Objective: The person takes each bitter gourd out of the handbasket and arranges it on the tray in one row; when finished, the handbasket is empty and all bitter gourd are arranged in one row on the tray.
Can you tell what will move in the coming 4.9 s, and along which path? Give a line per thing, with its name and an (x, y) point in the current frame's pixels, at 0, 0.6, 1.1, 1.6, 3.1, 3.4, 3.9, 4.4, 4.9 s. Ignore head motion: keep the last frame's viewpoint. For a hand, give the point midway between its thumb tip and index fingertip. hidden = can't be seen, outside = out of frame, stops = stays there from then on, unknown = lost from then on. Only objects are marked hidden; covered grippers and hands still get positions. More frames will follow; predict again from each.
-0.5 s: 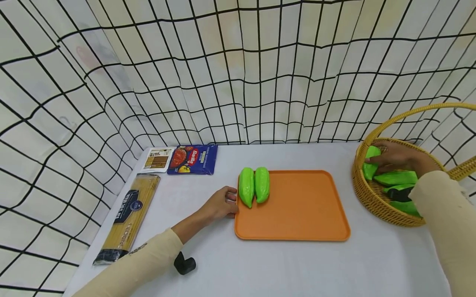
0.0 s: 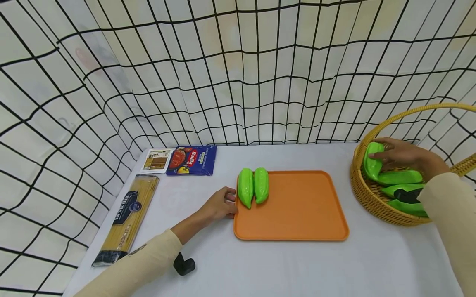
green bitter gourd: (373, 161) (376, 158) (380, 159) (380, 163) (369, 186) (355, 189) (329, 191) (313, 187) (306, 184)
right hand: (361, 148) (365, 145) (370, 144) (368, 147) (352, 169) (336, 172) (310, 177) (294, 174) (288, 172)

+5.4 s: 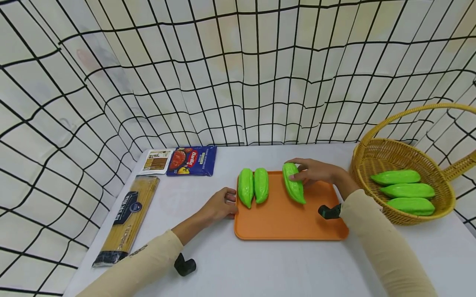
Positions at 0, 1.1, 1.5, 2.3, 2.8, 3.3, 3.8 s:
green bitter gourd: (293, 183) (280, 183) (277, 183) stops
right hand: (277, 171) (268, 171) (265, 172) (266, 171) (272, 167) (287, 164) (308, 168)

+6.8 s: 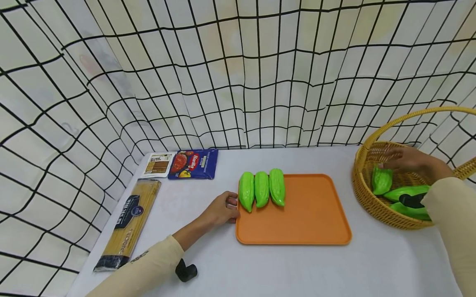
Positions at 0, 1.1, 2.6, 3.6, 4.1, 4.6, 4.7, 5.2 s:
green bitter gourd: (382, 180) (376, 179) (385, 176) (388, 178) (387, 182) (380, 186) (380, 186) (374, 192)
right hand: (371, 160) (361, 169) (367, 163) (372, 162) (371, 163) (363, 169) (362, 170) (355, 175)

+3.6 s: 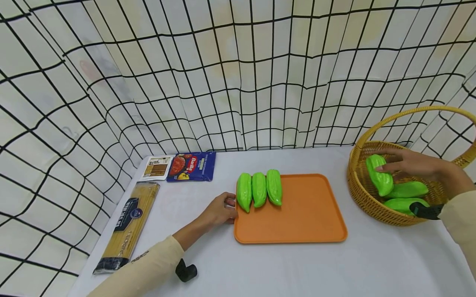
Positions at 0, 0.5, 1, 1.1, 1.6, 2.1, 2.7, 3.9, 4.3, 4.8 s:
green bitter gourd: (380, 175) (379, 179) (373, 182) (372, 183) (367, 188) (351, 192) (330, 190) (311, 186) (307, 185) (303, 186)
right hand: (365, 161) (364, 162) (357, 167) (355, 168) (349, 174) (333, 178) (312, 177) (296, 174) (293, 174) (290, 175)

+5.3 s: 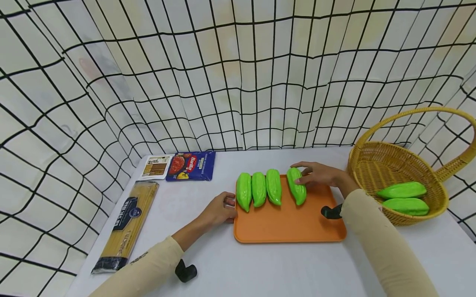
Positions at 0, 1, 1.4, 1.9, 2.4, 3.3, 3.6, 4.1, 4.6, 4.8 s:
right hand: (283, 174) (276, 175) (278, 174) (284, 173) (299, 170) (351, 175) (363, 166) (380, 164) (380, 166) (373, 162)

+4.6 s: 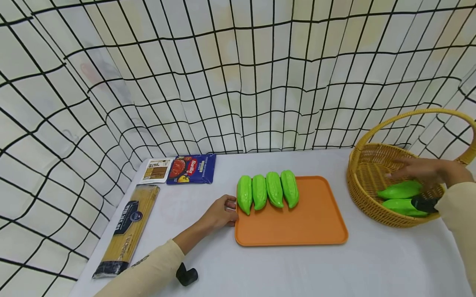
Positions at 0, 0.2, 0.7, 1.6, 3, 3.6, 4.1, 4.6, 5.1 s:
green bitter gourd: (400, 190) (396, 188) (385, 186) (382, 186) (381, 185) (382, 184) (383, 181) stops
right hand: (380, 167) (374, 164) (358, 159) (362, 161) (362, 174) (364, 171) (364, 168) (363, 166) (361, 164)

